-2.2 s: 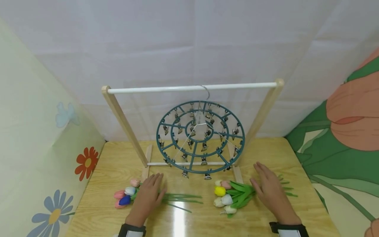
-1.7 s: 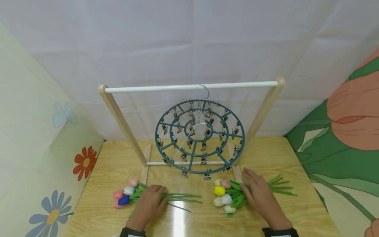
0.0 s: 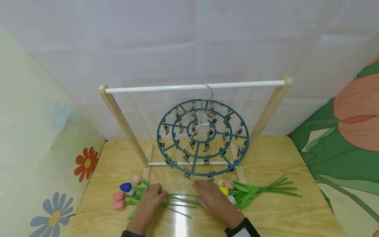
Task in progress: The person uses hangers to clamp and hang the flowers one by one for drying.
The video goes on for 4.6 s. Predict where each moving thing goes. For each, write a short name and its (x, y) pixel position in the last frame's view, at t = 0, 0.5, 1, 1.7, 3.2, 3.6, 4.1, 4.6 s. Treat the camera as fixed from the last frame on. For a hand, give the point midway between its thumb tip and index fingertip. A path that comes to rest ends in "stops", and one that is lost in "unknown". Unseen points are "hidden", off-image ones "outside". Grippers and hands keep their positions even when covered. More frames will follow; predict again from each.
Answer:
dark blue tulip: (154, 192) (155, 188) (163, 187) (161, 181) (163, 175) (167, 176) stops
left hand: (170, 197) (172, 191) (167, 184) (173, 182) (184, 180) (186, 181) (188, 181) (189, 180)
right hand: (202, 192) (200, 195) (201, 193) (190, 192) (194, 173) (194, 172) (189, 173) (188, 171)

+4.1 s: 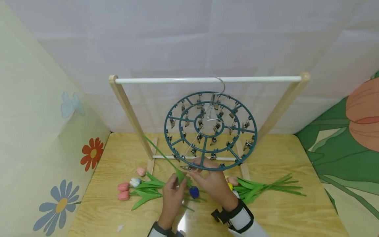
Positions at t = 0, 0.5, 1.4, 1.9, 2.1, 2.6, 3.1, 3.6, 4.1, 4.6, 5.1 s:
dark blue tulip: (177, 170) (177, 165) (178, 163) (177, 162) (186, 165) stops
pale pink tulip: (168, 186) (168, 186) (168, 186) (168, 186) (168, 186) (168, 186) (169, 187) (171, 187) (186, 189) (191, 179) (187, 176)
left hand: (195, 177) (196, 176) (197, 175) (192, 173) (189, 175) (177, 185) (172, 187) (175, 186) (188, 190) (199, 189) (203, 186)
right hand: (196, 168) (195, 166) (194, 167) (196, 170) (207, 175) (227, 169) (236, 169) (231, 175) (232, 176) (222, 194) (213, 199)

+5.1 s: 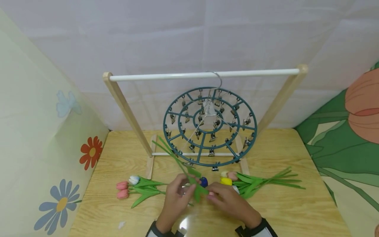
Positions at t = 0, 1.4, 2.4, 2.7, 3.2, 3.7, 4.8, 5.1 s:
pale pink tulip: (186, 174) (188, 169) (191, 169) (192, 169) (194, 170) (191, 169) (198, 170) (198, 170)
left hand: (203, 182) (208, 176) (214, 173) (214, 173) (213, 172) (211, 172) (174, 180) (166, 186)
right hand: (213, 195) (217, 167) (211, 167) (210, 167) (209, 167) (208, 167) (239, 171) (242, 171)

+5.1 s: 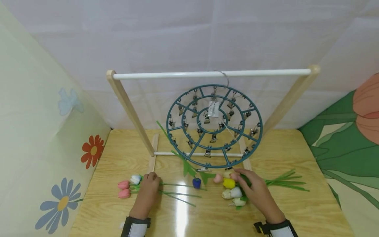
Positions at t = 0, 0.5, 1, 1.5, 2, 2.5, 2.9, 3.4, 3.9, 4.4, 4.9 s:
white and light blue tulip: (165, 184) (166, 184) (168, 184) (180, 187) (186, 185) (189, 184) (184, 182) (188, 177) (187, 172) stops
pink tulip: (156, 192) (157, 191) (158, 204) stops
pink tulip: (155, 190) (156, 189) (163, 185) (176, 187) (183, 190) (188, 190) stops
left hand: (166, 184) (165, 183) (170, 180) (182, 185) (192, 186) (196, 185) (197, 184) (202, 180) (206, 178) (208, 180) (212, 184)
right hand: (243, 173) (246, 175) (245, 176) (231, 190) (229, 192) (233, 185) (228, 191) (215, 193) (218, 190) (230, 183) (235, 168)

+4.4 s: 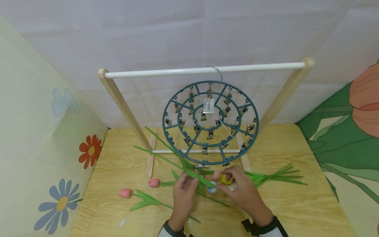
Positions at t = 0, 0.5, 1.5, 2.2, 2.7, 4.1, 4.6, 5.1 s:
white and light blue tulip: (185, 170) (187, 171) (200, 168) (199, 166) (196, 166) stops
pink tulip: (157, 202) (157, 202) (157, 202) (157, 202) (157, 202) (159, 193) (168, 192) (184, 187)
left hand: (206, 177) (210, 181) (219, 174) (218, 172) (202, 176) (175, 195) (193, 194) (200, 187)
right hand: (228, 180) (232, 164) (219, 169) (216, 169) (219, 169) (235, 182) (223, 195) (235, 183)

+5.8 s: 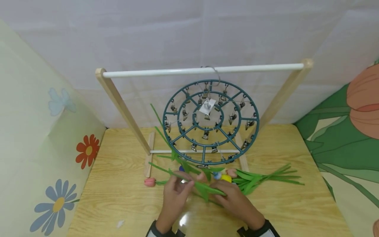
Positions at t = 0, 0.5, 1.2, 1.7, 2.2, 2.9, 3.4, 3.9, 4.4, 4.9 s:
pink tulip: (188, 181) (186, 174) (189, 176) (192, 173) (200, 170) (202, 171) (198, 169) stops
left hand: (199, 181) (207, 177) (210, 181) (213, 180) (215, 176) (216, 178) (212, 174) (198, 183) (187, 184) (193, 189)
right hand: (217, 193) (220, 189) (241, 164) (233, 163) (226, 170) (221, 172) (220, 172) (242, 171) (243, 173) (243, 178)

